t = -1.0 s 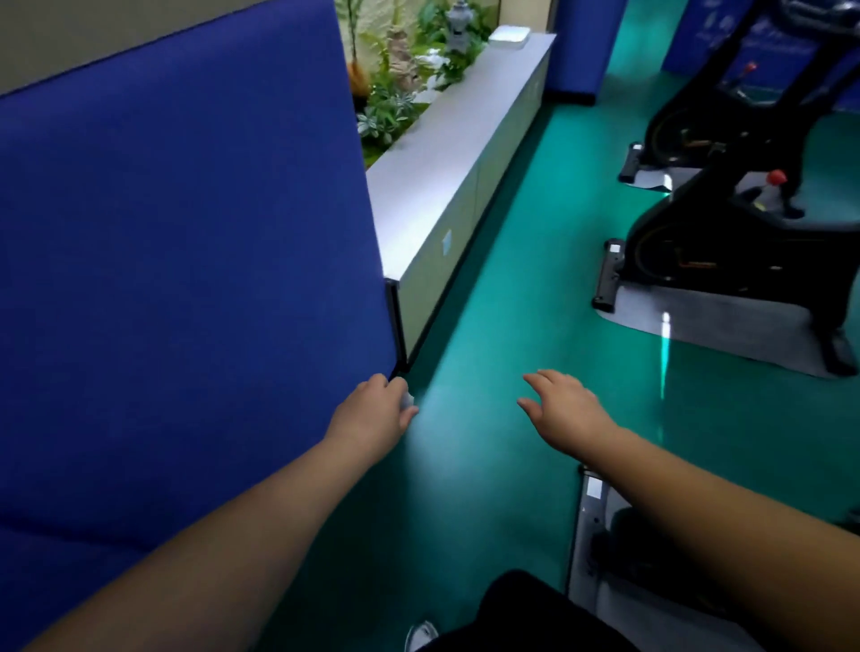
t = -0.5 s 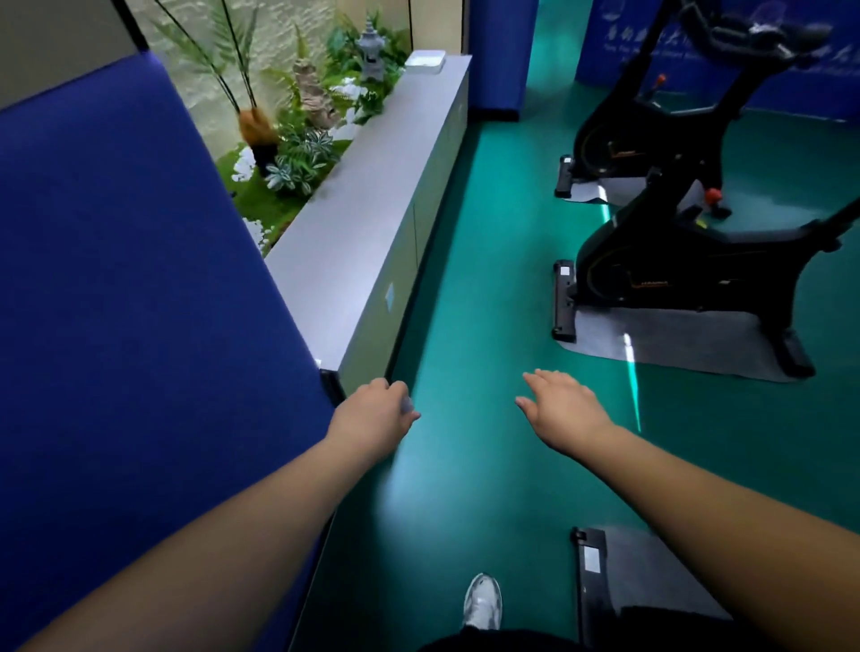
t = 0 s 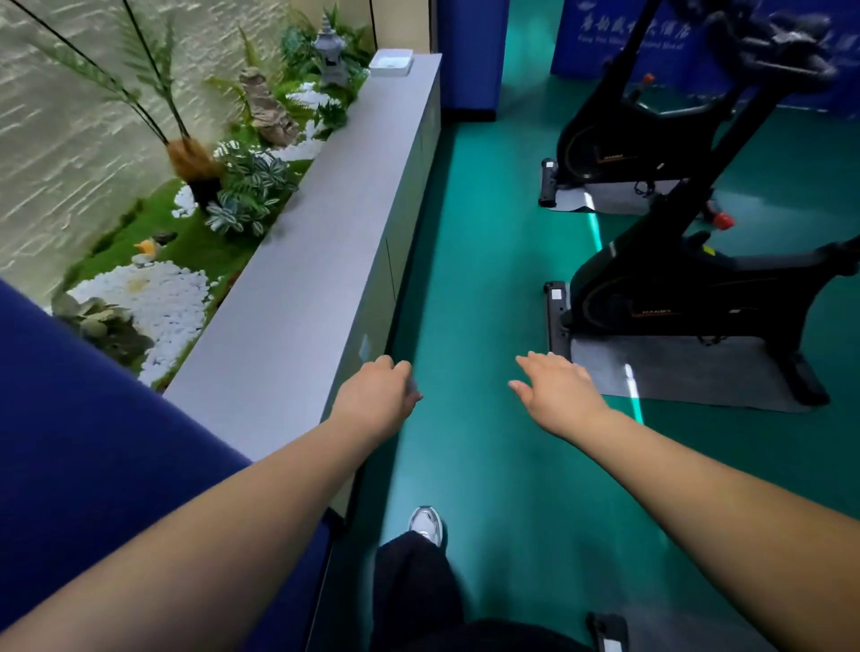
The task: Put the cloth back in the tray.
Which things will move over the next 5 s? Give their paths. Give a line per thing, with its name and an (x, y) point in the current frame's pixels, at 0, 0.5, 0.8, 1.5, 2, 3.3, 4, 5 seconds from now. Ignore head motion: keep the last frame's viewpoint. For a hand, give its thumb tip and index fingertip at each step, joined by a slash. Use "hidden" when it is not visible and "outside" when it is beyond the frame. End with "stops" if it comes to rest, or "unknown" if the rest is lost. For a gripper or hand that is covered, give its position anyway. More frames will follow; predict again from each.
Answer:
small grey cloth: (411, 389) (431, 249) (457, 192) (468, 105) (477, 73) (470, 24) (443, 16) (405, 5)
left hand: (419, 388)/(404, 379) (435, 249)/(425, 246) (462, 190)/(451, 189) (472, 101)/(464, 103) (482, 73)/(476, 73) (473, 22)/(468, 26) (446, 14)/(441, 18) (402, 5)/(401, 6)
right hand: (512, 381)/(521, 355) (513, 247)/(524, 237) (531, 190)/(538, 182) (523, 103)/(528, 98) (528, 66)/(533, 60) (508, 16)/(510, 14) (474, 7)/(472, 5) (403, 2)/outside

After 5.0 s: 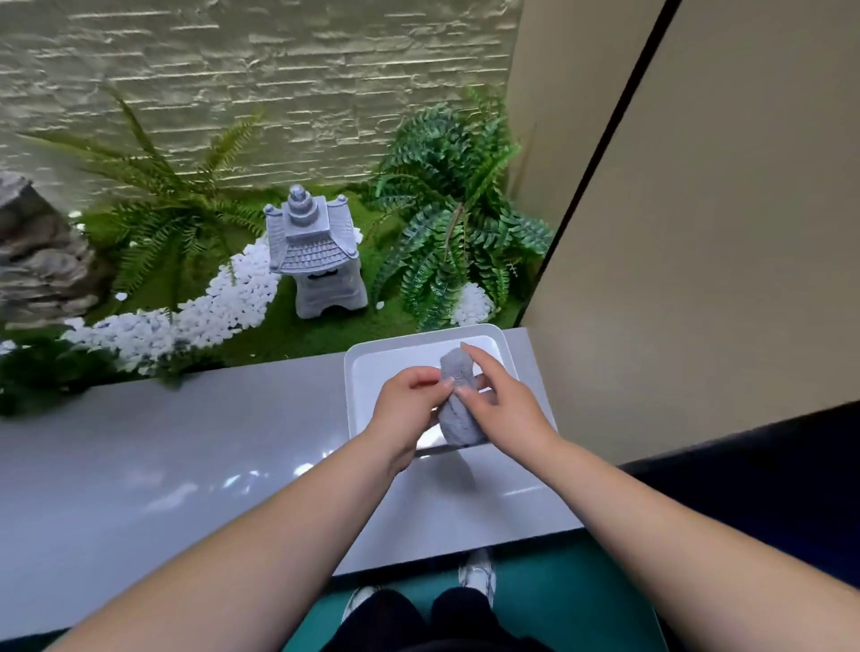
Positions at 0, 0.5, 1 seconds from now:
small grey cloth: (458, 397) (442, 386) (430, 393)
left hand: (451, 385)/(451, 381) (389, 403)/(386, 375) (391, 413)/(385, 382)
right hand: (457, 385)/(457, 345) (443, 373)/(446, 348) (432, 386)/(444, 374)

